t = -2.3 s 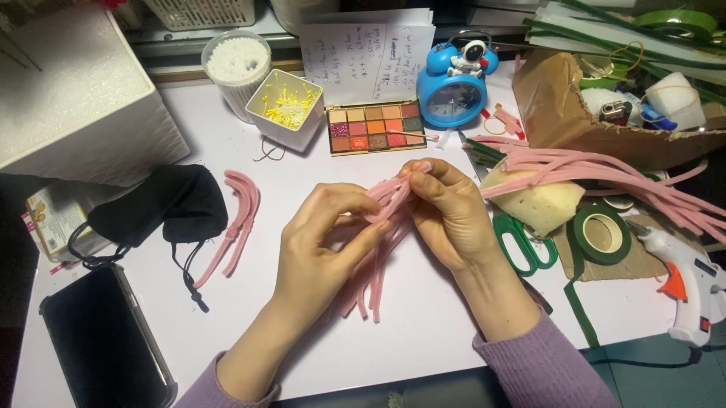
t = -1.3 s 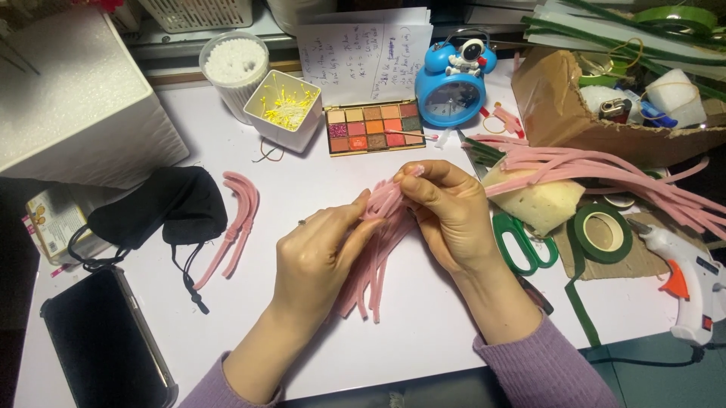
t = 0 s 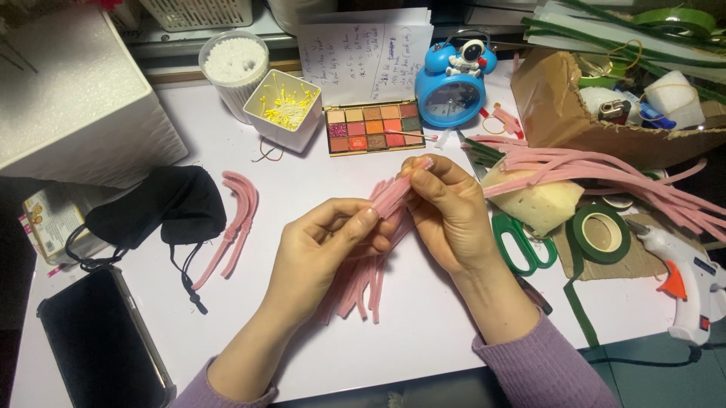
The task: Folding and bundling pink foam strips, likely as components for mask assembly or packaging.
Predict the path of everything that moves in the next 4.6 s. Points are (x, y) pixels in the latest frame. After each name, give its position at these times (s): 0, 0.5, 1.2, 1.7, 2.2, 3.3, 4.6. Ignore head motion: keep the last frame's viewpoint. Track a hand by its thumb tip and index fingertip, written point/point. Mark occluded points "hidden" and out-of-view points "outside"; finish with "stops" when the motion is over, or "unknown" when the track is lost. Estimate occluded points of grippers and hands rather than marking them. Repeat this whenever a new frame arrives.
small bunch of short pink pipe cleaners: (391, 195) (360, 194) (355, 205) (364, 202) (367, 203) (359, 204) (362, 215)
left hand: (375, 215)/(382, 211) (330, 187)/(338, 177) (354, 203)/(344, 174) (347, 197)/(343, 176) (349, 205)/(342, 184) (347, 196)/(338, 172) (353, 205)/(348, 196)
right hand: (416, 173)/(418, 165) (380, 194)/(394, 184) (360, 215)/(369, 190) (363, 215)/(371, 191) (367, 213)/(378, 186) (359, 210)/(361, 192) (364, 207)/(366, 201)

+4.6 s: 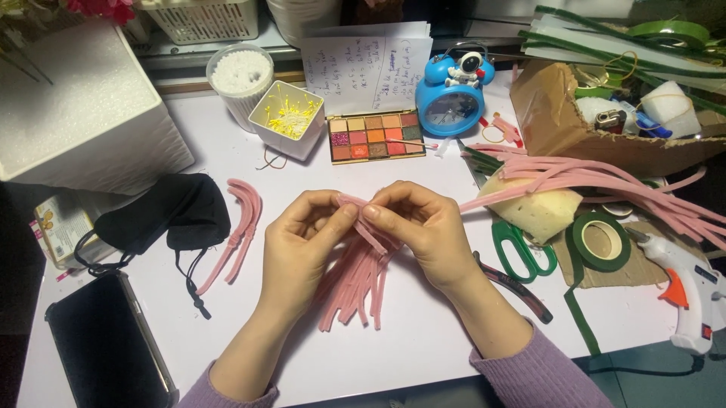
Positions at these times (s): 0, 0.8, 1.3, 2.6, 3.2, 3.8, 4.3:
right hand: (365, 213)/(368, 207) (361, 215)/(365, 211) (366, 217)/(368, 206) (364, 212)/(367, 204) (357, 221)/(361, 210) stops

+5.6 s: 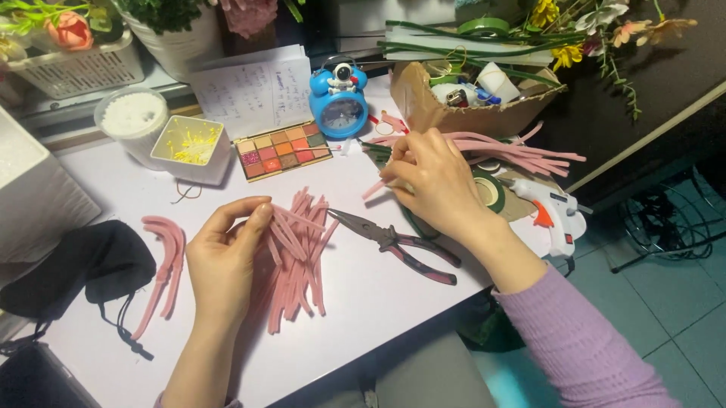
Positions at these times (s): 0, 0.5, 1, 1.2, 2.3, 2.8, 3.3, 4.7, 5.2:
small bunch of short pink pipe cleaners: (284, 228) (286, 233) (291, 232) (293, 232) (296, 238) (277, 247) (271, 242) (290, 222) (273, 233)
long pink pipe cleaner: hidden hidden (428, 145) (445, 149) (393, 186) (422, 234) (396, 277) (367, 225) (407, 230)
left hand: (266, 210)/(261, 200) (271, 215)/(267, 204) (279, 216)/(274, 204) (280, 217)/(275, 206) (285, 225)/(274, 203) (280, 225)/(269, 202) (272, 224)/(267, 197) (292, 220)/(318, 216) (272, 211)/(291, 204)
right hand: (397, 186)/(392, 177) (392, 161)/(386, 152) (408, 160)/(393, 130) (434, 142)/(430, 124) (321, 245)/(311, 228) (279, 239)/(275, 250) (284, 247)/(257, 232) (305, 232)/(325, 228) (288, 234)/(279, 224)

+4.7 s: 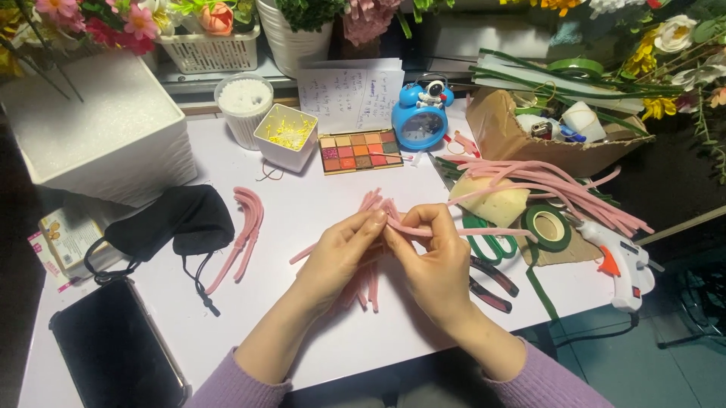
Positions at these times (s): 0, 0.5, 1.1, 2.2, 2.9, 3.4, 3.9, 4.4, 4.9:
small bunch of short pink pipe cleaners: (380, 215) (368, 222) (368, 221) (344, 199) (343, 199) (378, 212) (383, 216) (392, 221) (395, 221)
long pink pipe cleaner: (454, 232) (500, 243) (503, 237) (443, 215) (396, 258) (395, 283) (390, 291) (385, 299) (386, 299)
left hand: (385, 214)/(403, 216) (371, 202)/(385, 199) (363, 200)/(385, 204) (336, 192)/(344, 226) (333, 192)/(359, 187) (371, 204)/(392, 204) (375, 207)/(396, 210) (387, 219)/(404, 225) (389, 218)/(407, 226)
right hand: (391, 228)/(412, 228) (382, 225)/(378, 214) (371, 234)/(371, 215) (538, 190)/(530, 191) (459, 256)/(459, 263) (445, 197)/(416, 186) (425, 198)/(414, 183) (415, 206)/(411, 194) (412, 205)/(410, 193)

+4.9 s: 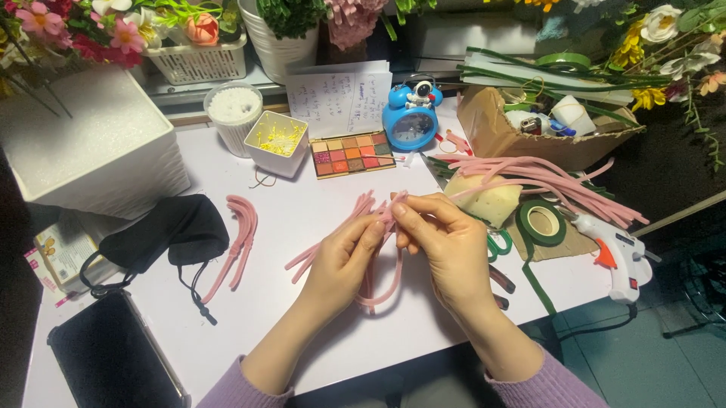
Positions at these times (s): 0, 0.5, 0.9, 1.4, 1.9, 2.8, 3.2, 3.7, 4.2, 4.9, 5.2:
long pink pipe cleaner: (378, 301) (382, 303) (410, 269) (441, 213) (437, 205) (438, 201) (447, 197) (457, 197) (462, 196) (469, 187) (445, 187)
left hand: (377, 220)/(396, 227) (382, 219)/(401, 223) (385, 223)/(405, 222) (385, 230)/(397, 226) (381, 218)/(394, 220) (395, 226)/(389, 208) (398, 234)/(401, 214) (395, 242)/(396, 225) (394, 246)/(403, 233) (398, 249)/(417, 264) (394, 242)/(418, 249)
right hand: (400, 207)/(398, 194) (403, 203)/(402, 201) (465, 162)/(469, 179) (513, 141)/(518, 159) (500, 157)/(506, 172) (500, 160)/(507, 168) (511, 157)/(517, 162) (516, 158)/(521, 162) (523, 157)/(529, 167) (403, 240)/(404, 227) (399, 239)/(400, 232)

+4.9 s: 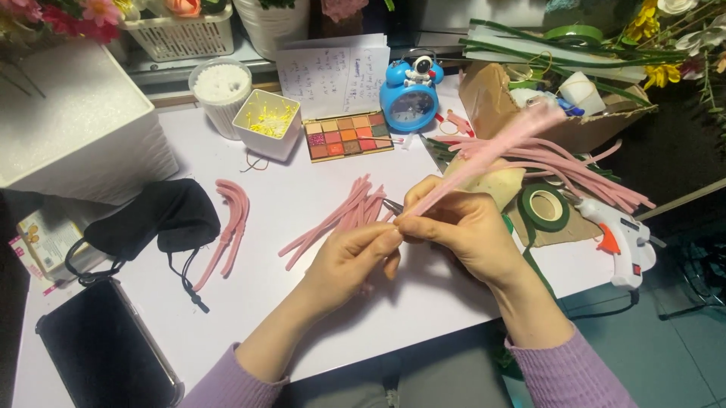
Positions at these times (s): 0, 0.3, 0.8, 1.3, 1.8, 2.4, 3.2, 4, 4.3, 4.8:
long pink pipe cleaner: (471, 168) (445, 168) (449, 159) (453, 167) (478, 187) (475, 179) (452, 165) (461, 183) (473, 193) (476, 203)
left hand: (395, 235)/(415, 249) (390, 227)/(415, 234) (391, 232)/(396, 232) (387, 234)/(399, 247) (394, 238)/(407, 255) (399, 242)/(413, 255) (396, 232)/(409, 247) stops
right hand: (400, 225)/(401, 211) (396, 223)/(396, 217) (391, 211)/(395, 218) (396, 228)/(400, 222) (392, 227)/(410, 233) (394, 233)/(412, 231) (397, 218)/(416, 220) (415, 201)/(416, 220) (396, 230)/(400, 232) (442, 223)/(450, 225)

